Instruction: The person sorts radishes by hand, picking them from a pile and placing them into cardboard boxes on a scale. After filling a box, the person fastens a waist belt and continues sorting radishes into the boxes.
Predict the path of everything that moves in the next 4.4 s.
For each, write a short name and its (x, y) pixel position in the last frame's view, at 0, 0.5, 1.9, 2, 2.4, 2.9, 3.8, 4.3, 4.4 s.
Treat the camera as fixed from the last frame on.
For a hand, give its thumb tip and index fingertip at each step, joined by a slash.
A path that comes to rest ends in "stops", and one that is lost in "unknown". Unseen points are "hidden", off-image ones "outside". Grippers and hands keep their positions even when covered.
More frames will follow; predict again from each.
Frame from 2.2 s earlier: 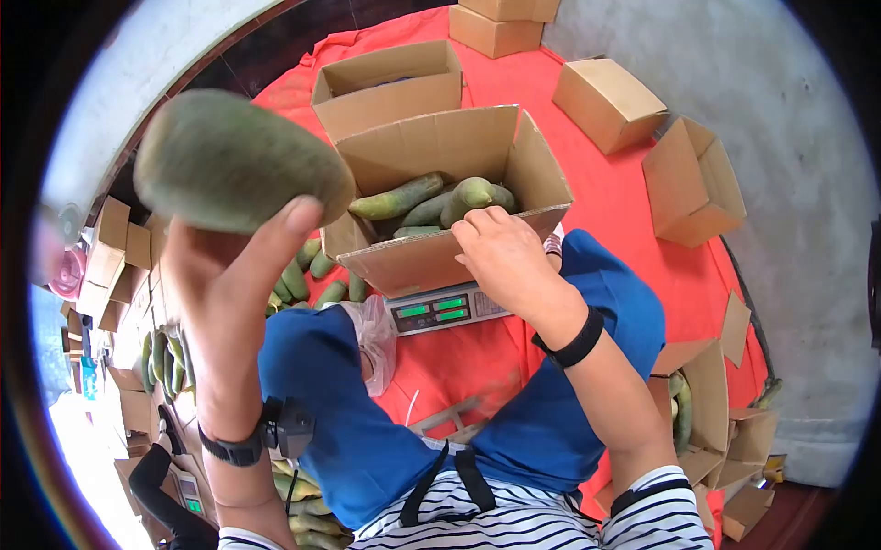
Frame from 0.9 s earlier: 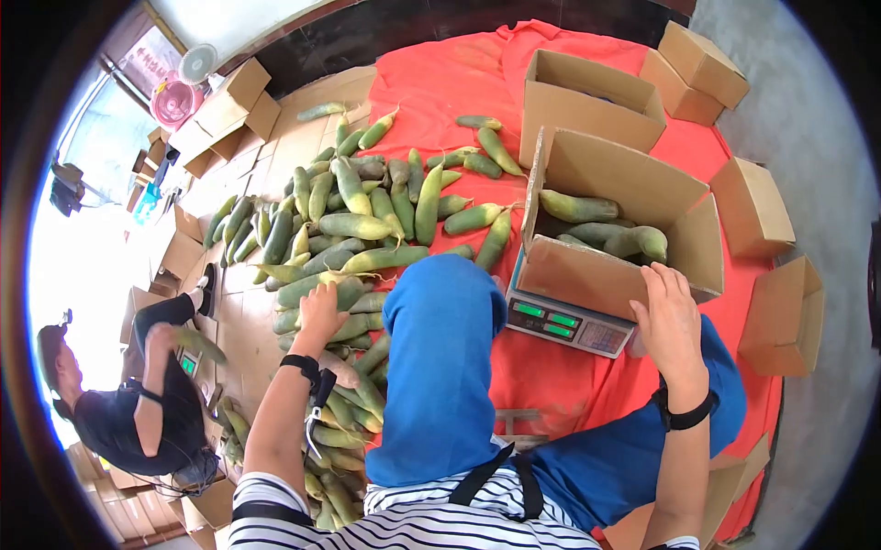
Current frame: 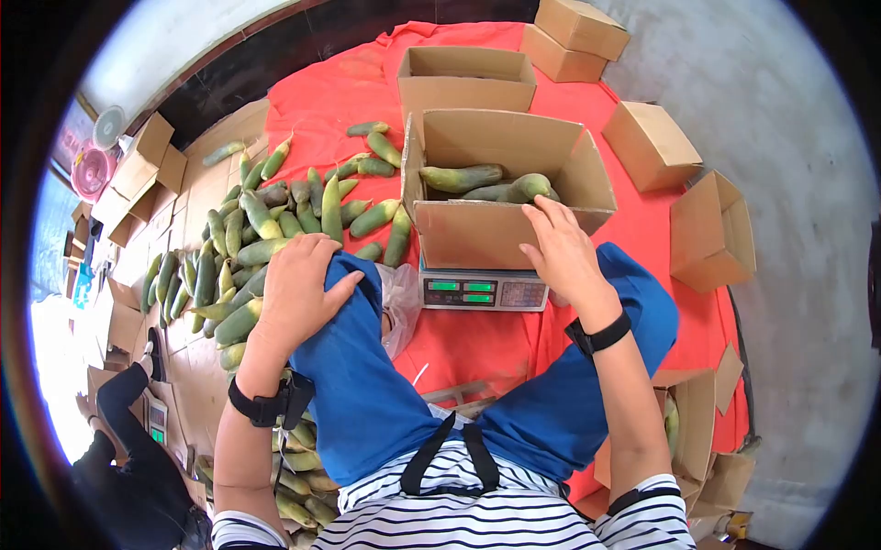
cardboard box of radishes: (677, 426) (677, 426) (661, 432) stops
cardboard box of radishes: hidden (640, 546) (640, 546) (640, 546) (640, 546) (640, 546) outside (659, 541) (659, 541)
left hand: (354, 277)/(336, 246) (361, 277)/(341, 253) (399, 262)/(387, 243) (400, 261)/(388, 243) unknown
right hand: (529, 246)/(532, 208) (665, 340)/(674, 319) (601, 436)/(609, 428) (606, 446)/(612, 440) (610, 434)/(619, 427) (602, 441)/(605, 438) outside (634, 489)/(636, 491) (661, 473)/(666, 475)

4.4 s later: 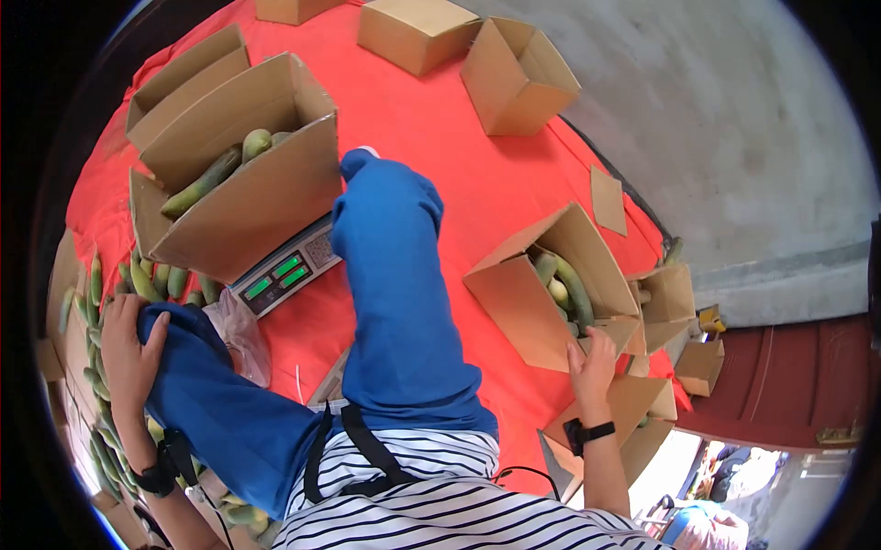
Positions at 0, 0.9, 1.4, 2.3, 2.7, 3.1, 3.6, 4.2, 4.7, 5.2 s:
cardboard box of radishes: (553, 291) (549, 349) (549, 352) (555, 373) (518, 377) stops
left hand: (156, 317)/(141, 307) (146, 326)/(132, 307) (145, 337)/(127, 317) (137, 354)/(114, 329) (254, 489)/(255, 488) (224, 543)/(221, 535) (212, 514)/(214, 507) outside (299, 519)/(297, 530) (298, 530)/(290, 523)
right hand: (574, 341)/(583, 339) (566, 420)/(578, 420) (522, 312)/(521, 308) (541, 377)/(538, 369) (483, 448)/(484, 441) (472, 477)/(472, 471) (452, 483)/(452, 479) (490, 500)/(486, 505) (472, 463)/(455, 467) (415, 471)/(419, 472)

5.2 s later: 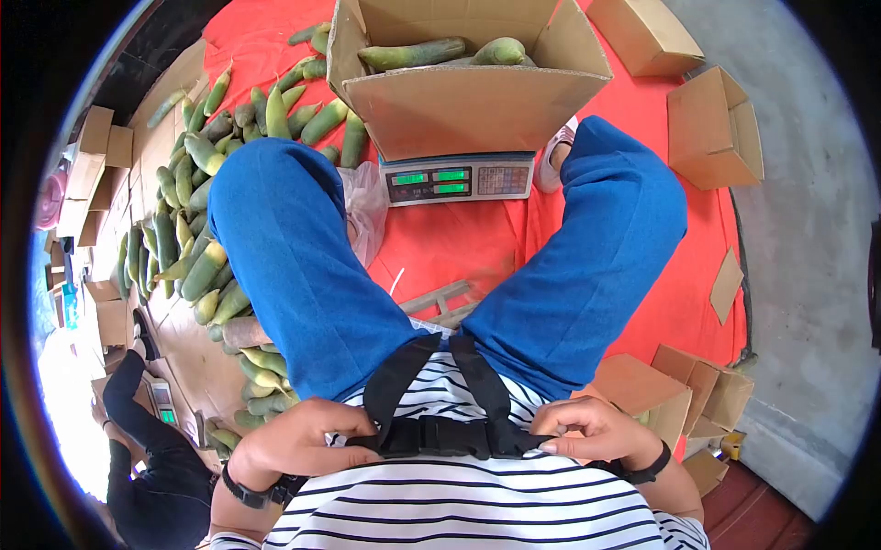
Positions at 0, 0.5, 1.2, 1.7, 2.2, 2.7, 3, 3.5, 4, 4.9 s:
left hand: (379, 461)/(368, 448) (394, 436)/(388, 422) (369, 423)/(374, 416) (388, 427)/(400, 399) (384, 442)/(378, 426) (379, 434)/(372, 417) (390, 429)/(377, 409) (385, 418)/(400, 387) (392, 417)/(387, 391) (384, 414)/(376, 390)
right hand: (544, 450)/(540, 450) (529, 429)/(520, 427) (540, 431)/(519, 423) (504, 411)/(510, 410) (437, 434)/(448, 403) (414, 440)/(434, 404) (415, 433)/(436, 403) (489, 410)/(469, 404) (486, 380)/(490, 372) (411, 417)/(419, 380)

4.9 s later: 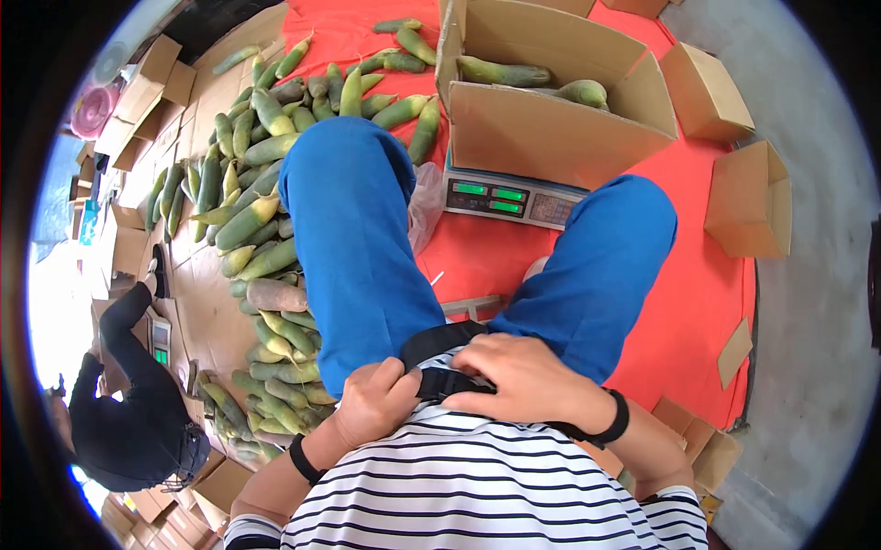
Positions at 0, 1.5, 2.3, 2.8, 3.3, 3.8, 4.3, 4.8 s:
left hand: (415, 400)/(416, 374) (404, 401)/(386, 388) (409, 395)/(388, 336) (412, 395)/(386, 364) (408, 397)/(389, 389) (405, 412)/(389, 396) (376, 444)/(363, 433) (371, 431)/(369, 432)
right hand: (453, 403)/(464, 371) (424, 400)/(434, 376) (423, 387)/(441, 363) (432, 387)/(446, 360) (423, 362)/(430, 363) (416, 407)/(421, 372) (418, 417)/(412, 380) (425, 410)/(422, 381)

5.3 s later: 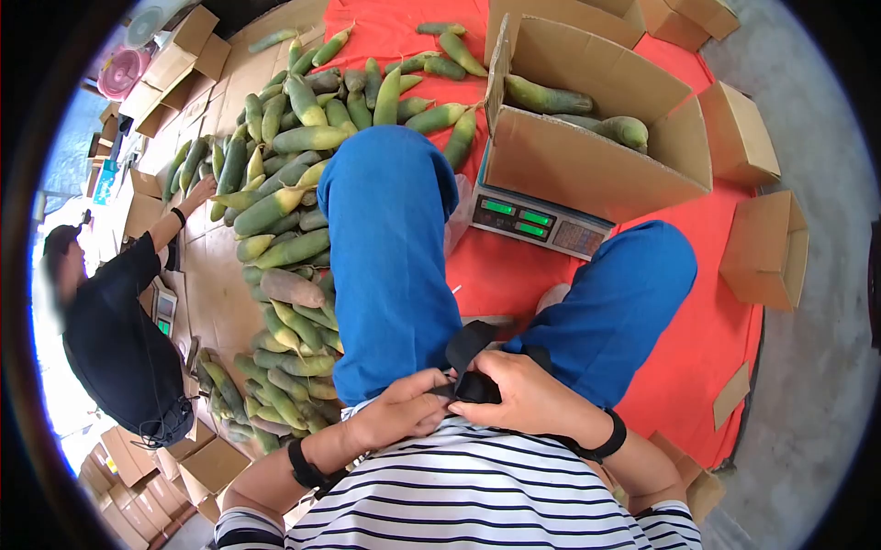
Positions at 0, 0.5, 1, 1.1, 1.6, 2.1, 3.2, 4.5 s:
cardboard box of radishes: (592, 124) (592, 124) (592, 124) (592, 124) (592, 124) (592, 124) (592, 124) (683, 421)
left hand: (442, 404)/(456, 398) (437, 403)/(445, 394) (433, 429)/(428, 401) (428, 430)/(419, 405) (415, 434)/(405, 409) (420, 307)/(419, 269) (486, 66)/(475, 73) (733, 401)/(722, 389)
right hand: (458, 411)/(464, 373) (482, 426)/(495, 393) (472, 435)/(468, 396) (472, 436)/(465, 398) (504, 431)/(487, 399) (639, 332)/(630, 312) (727, 153)/(734, 175) (749, 424)/(744, 432)

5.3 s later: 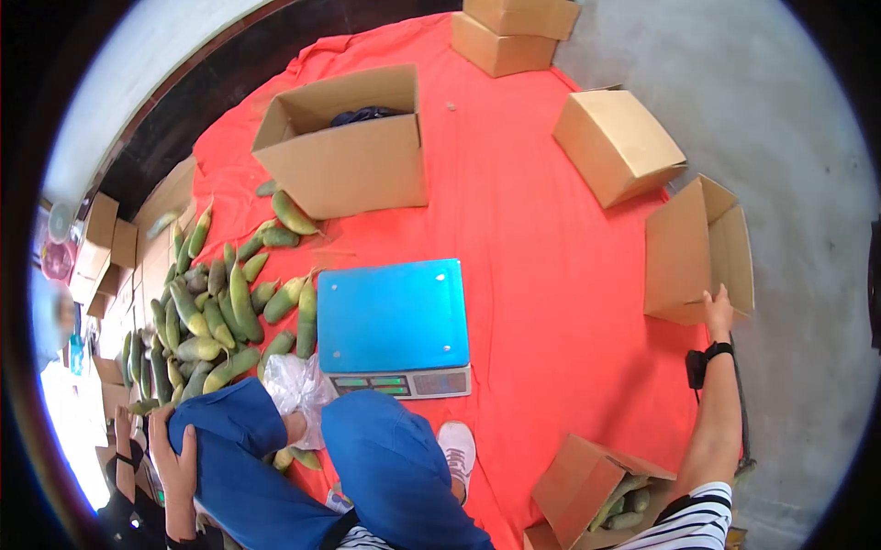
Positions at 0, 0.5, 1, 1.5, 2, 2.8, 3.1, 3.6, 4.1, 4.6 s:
empty open cardboard box: (698, 253) (656, 302) (592, 329) (308, 321) (249, 372) (249, 372) (251, 347) (274, 321) (305, 320) (290, 321)
brownish-purple radish: (228, 475) (228, 475) (228, 475) (228, 475) (228, 475) (228, 475) (234, 471) (230, 470) (169, 353) hidden
left hand: (185, 432)/(169, 412) (187, 433)/(169, 411) (188, 449)/(166, 426) (186, 460)/(163, 438) (187, 460)/(169, 436) (238, 477)/(236, 477) (246, 467)/(253, 477) (234, 474)/(245, 474) (182, 404)/(159, 353) (270, 350)/(272, 328)
right hand: (705, 292)/(721, 285) (672, 370)/(685, 374) (614, 380)/(622, 369) (364, 385)/(371, 375) (315, 488)/(303, 458) (287, 429)/(270, 394) (326, 389)/(318, 361) (338, 383)/(339, 366) (345, 390)/(352, 376) (346, 394)/(348, 381)

